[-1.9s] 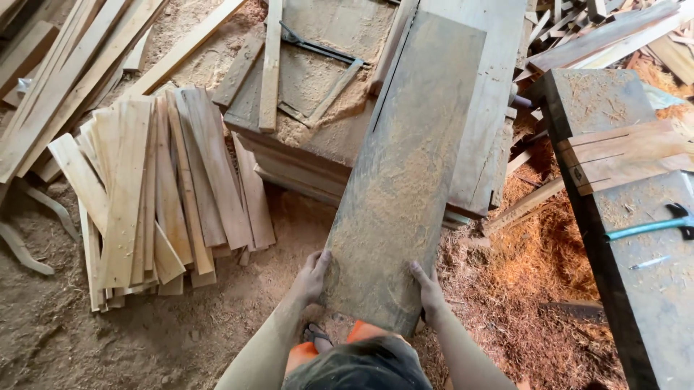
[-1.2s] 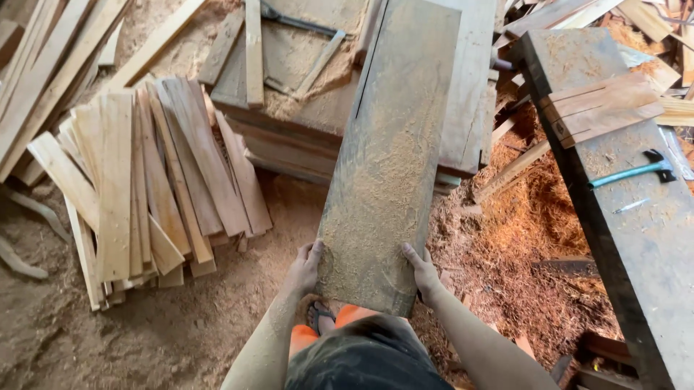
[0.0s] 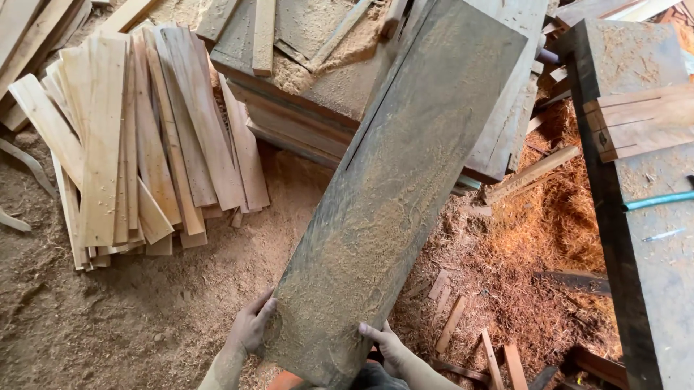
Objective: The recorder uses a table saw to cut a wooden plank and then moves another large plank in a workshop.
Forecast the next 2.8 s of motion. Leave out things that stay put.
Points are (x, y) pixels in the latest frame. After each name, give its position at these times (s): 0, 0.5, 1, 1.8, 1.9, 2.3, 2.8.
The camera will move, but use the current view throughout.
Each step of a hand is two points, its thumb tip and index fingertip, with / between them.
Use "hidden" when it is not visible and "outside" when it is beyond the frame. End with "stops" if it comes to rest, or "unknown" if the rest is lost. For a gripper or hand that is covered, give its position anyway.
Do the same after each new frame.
wide gray sawdust-covered wooden plank: (396, 190) (384, 189) (447, 125) (445, 118) (449, 114) (457, 107) (451, 122)
left hand: (273, 301)/(273, 287) (250, 279)/(251, 278) (351, 198)/(342, 203) (349, 198)/(340, 208) (349, 199)/(337, 209) (354, 196)/(346, 207) (362, 197)/(346, 204)
right hand: (362, 322)/(369, 313) (346, 319)/(359, 292) (478, 225)/(444, 235) (467, 192)/(449, 187) (475, 185)/(454, 180) (491, 169)/(464, 168) (458, 199)/(446, 205)

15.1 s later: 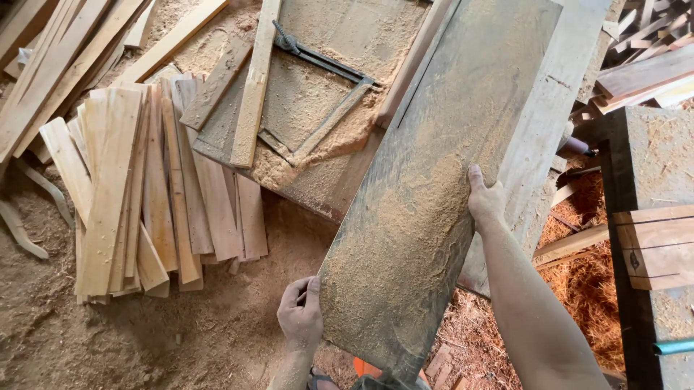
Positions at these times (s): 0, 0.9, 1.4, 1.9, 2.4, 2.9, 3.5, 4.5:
wide gray sawdust-covered wooden plank: (445, 173) (456, 143) (468, 112) (472, 91) (475, 83) (477, 79) (480, 69) (491, 56)
left hand: (315, 281)/(315, 281) (331, 243)/(331, 245) (348, 210)/(347, 213) (359, 188)/(358, 192) (363, 179)/(362, 184) (368, 173)/(367, 178) (370, 167)/(370, 172) (370, 160)/(367, 171)
right hand: (474, 166)/(484, 181) (487, 135)/(495, 151) (498, 107)/(506, 126) (505, 91)/(515, 111) (507, 83)/(518, 102) (511, 76)/(521, 95) (516, 66)/(525, 90) (403, 241)/(440, 190)

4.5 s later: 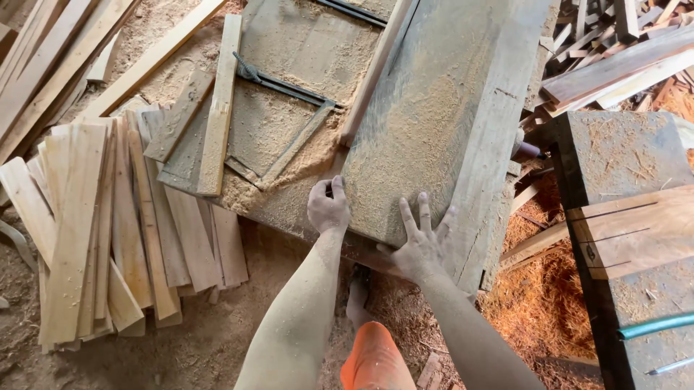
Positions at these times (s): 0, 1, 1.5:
wide gray sawdust-covered wooden plank: (437, 74) (441, 66) (449, 60)
left hand: (337, 176)/(336, 187) (345, 157)/(342, 166) (347, 149)/(345, 159)
right hand: (373, 251)/(404, 199) (383, 230)/(409, 180) (386, 221)/(412, 172)

